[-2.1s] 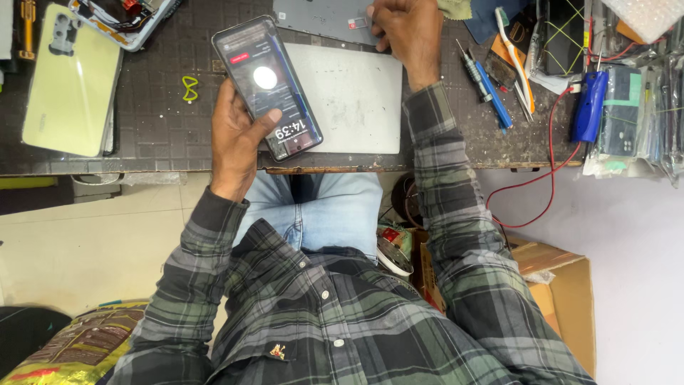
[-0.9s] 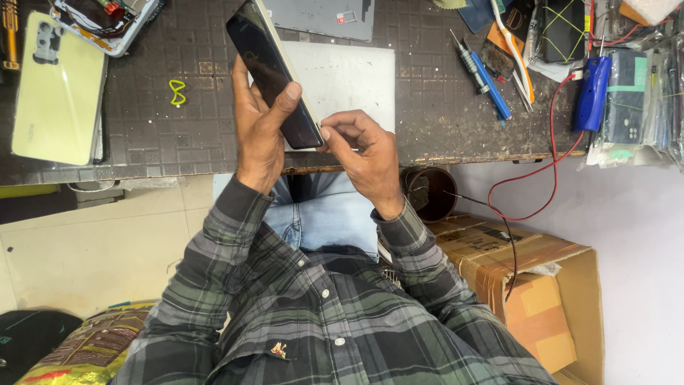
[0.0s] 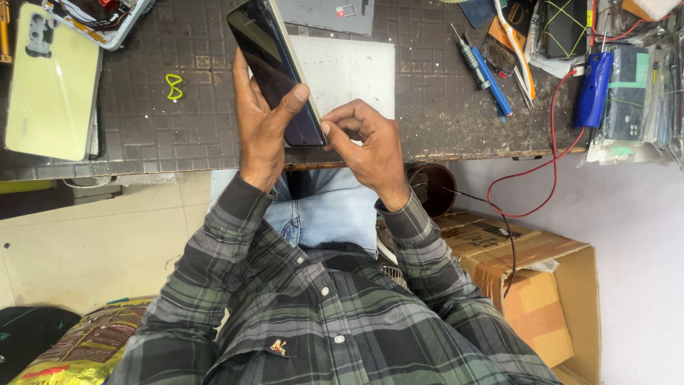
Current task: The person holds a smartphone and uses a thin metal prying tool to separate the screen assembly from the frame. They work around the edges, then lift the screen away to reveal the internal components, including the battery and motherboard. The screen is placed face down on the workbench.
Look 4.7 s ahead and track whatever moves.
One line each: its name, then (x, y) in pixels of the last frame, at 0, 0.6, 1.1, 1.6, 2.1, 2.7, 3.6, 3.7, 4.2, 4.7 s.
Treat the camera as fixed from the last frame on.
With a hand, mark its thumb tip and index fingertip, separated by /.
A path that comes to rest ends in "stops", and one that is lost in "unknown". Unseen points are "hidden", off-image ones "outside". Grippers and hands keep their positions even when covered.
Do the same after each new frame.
black-screen smartphone: (277, 71) (279, 71) (283, 72) (292, 79) (290, 78) (292, 83) (304, 88) (309, 79) (312, 70) (314, 68)
left hand: (305, 94)/(248, 44) (309, 93)/(247, 39) (311, 94)/(252, 40) (316, 107)/(263, 36) (324, 118)/(262, 40) (329, 121)/(266, 38) (342, 127)/(278, 37) (348, 112)/(286, 37) (356, 72)/(291, 12) (355, 82)/(296, 15)
right hand: (326, 126)/(328, 121) (325, 119)/(328, 117) (322, 108)/(324, 101) (327, 100)/(323, 70) (326, 87)/(323, 52) (325, 72)/(324, 22) (336, 37)/(333, 6) (347, 40)/(343, 10) (350, 57)/(348, 27) (357, 61)/(352, 35)

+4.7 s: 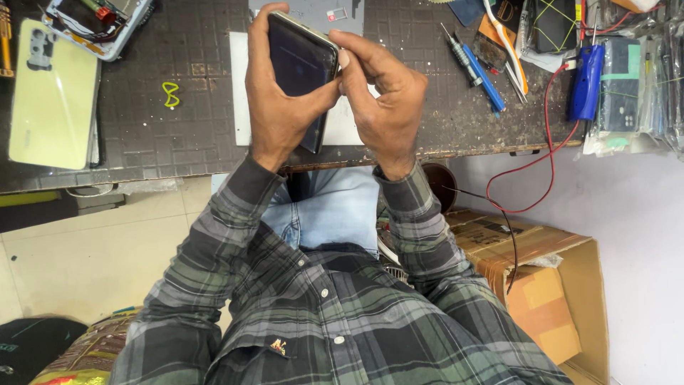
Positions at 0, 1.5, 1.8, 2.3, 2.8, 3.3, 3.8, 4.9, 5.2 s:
black-screen smartphone: (303, 66) (323, 68) (326, 71) (330, 78) (333, 80) (334, 76) (335, 80) (343, 84) (345, 89)
left hand: (345, 79)/(284, 15) (365, 98)/(310, 17) (364, 103)/(318, 21) (362, 110)/(323, 29) (363, 114)/(331, 32) (360, 113)/(329, 31) (361, 115)/(337, 26) (362, 120)/(338, 29) (364, 123)/(350, 35)
right hand: (345, 57)/(339, 32) (367, 71)/(374, 61) (372, 75)/(377, 66) (370, 81)/(375, 72) (367, 70)/(348, 39) (358, 65)/(341, 35) (357, 55)/(340, 38) (364, 39)/(341, 23) (356, 45)/(351, 37)

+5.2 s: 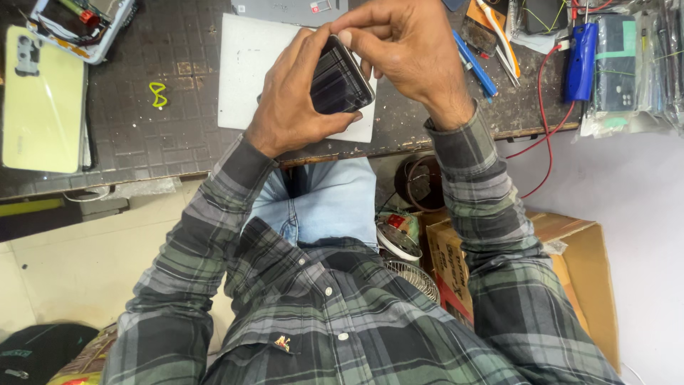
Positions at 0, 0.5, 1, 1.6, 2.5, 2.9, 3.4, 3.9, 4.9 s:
black-screen smartphone: (336, 80) (341, 85) (297, 56) (264, 59) (278, 65) (282, 66) (286, 69) stops
left hand: (357, 114)/(337, 24) (364, 119)/(351, 25) (267, 79)/(290, 66) (273, 49)/(241, 26) (294, 60)/(247, 28) (299, 63)/(247, 29) (301, 66)/(255, 29) (302, 69)/(259, 30) (309, 80)/(260, 29)
right hand: (344, 34)/(338, 26) (357, 40)/(351, 30) (381, 68)/(384, 54) (328, 106)/(325, 89) (328, 114)/(336, 107) (331, 107)/(337, 103) (325, 95)/(327, 88) (316, 78)/(313, 52) (309, 52)/(298, 18)

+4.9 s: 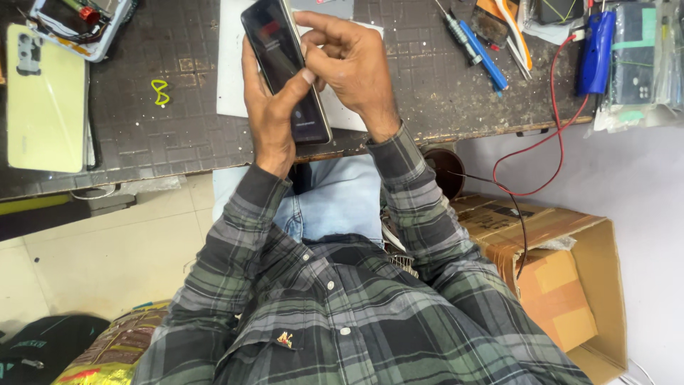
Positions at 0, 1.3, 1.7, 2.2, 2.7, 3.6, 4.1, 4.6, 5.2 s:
black-screen smartphone: (285, 70) (293, 75) (295, 77) (300, 38) (309, 42) (326, 53) (325, 56) (324, 51) (304, 40)
left hand: (308, 77)/(260, 25) (318, 88)/(270, 29) (322, 90)/(268, 28) (340, 47)/outside (347, 57)/(304, 4) (371, 81)/(317, 3) (369, 83)/(317, 4) (366, 83)/(320, 6) (266, 65)/(261, 51)
right hand: (309, 48)/(298, 14) (305, 9)/outside outside/(299, 2) (334, 31)/outside (344, 43)/(335, 18) (354, 48)/(347, 26) (349, 29)/(342, 21) (331, 11)/(338, 18) (372, 49)/(374, 31)

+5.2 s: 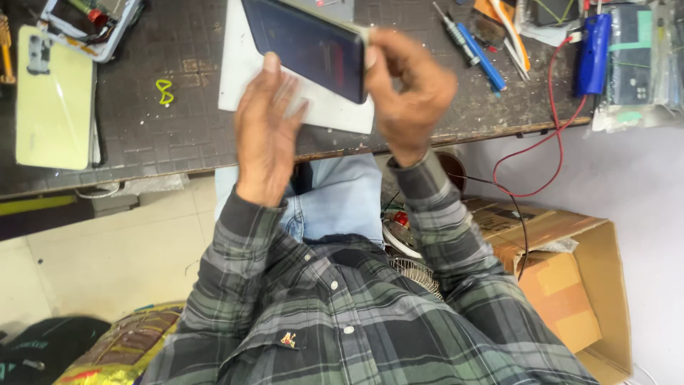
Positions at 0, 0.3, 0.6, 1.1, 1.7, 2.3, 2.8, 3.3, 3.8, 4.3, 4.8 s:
black-screen smartphone: (305, 43) (277, 63) (269, 61) (272, 58) (276, 56) (290, 64) (305, 99) (301, 97) (310, 100) stops
left hand: (268, 67)/(262, 54) (266, 46)/(281, 35) (268, 49)/(255, 29) (293, 62)/(240, 24) (298, 64)/(239, 25) (296, 54)/(277, 21) (303, 75)/(317, 83) (304, 137)/(298, 87) (295, 110)/(301, 91) stops
right hand: (372, 51)/(374, 33) (327, 100)/(332, 72) (326, 99)/(323, 81) (326, 96)/(332, 90) (324, 93)/(328, 88) (315, 84)/(309, 66) (320, 107)/(331, 97) (327, 100)/(339, 84) (327, 107)/(340, 95) stops

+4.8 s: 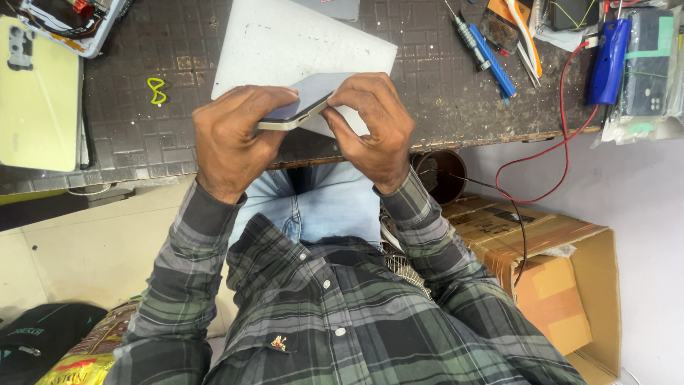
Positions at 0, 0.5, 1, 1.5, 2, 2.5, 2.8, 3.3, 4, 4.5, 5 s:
black-screen smartphone: (303, 102) (305, 100) (301, 99) (300, 98) (296, 99) (296, 97) (295, 99) (295, 97) (294, 94) (292, 101) (285, 92)
left hand: (289, 107)/(292, 93) (289, 109)/(293, 93) (281, 106)/(290, 92) (277, 105)/(287, 88) (282, 104)/(286, 88) (279, 105)/(284, 87) (279, 102)/(283, 89) (276, 101)/(278, 87) (277, 101)/(272, 84) (273, 101)/(268, 88) (271, 100)/(260, 86)
right hand: (322, 108)/(333, 97) (322, 108)/(333, 97) (322, 107)/(332, 96) (321, 106)/(332, 93) (314, 98)/(332, 88) (324, 97)/(337, 92) (326, 97)/(337, 90) (334, 96)/(345, 89) (342, 91)/(350, 87) (343, 86)/(354, 82) (343, 81)/(357, 71)

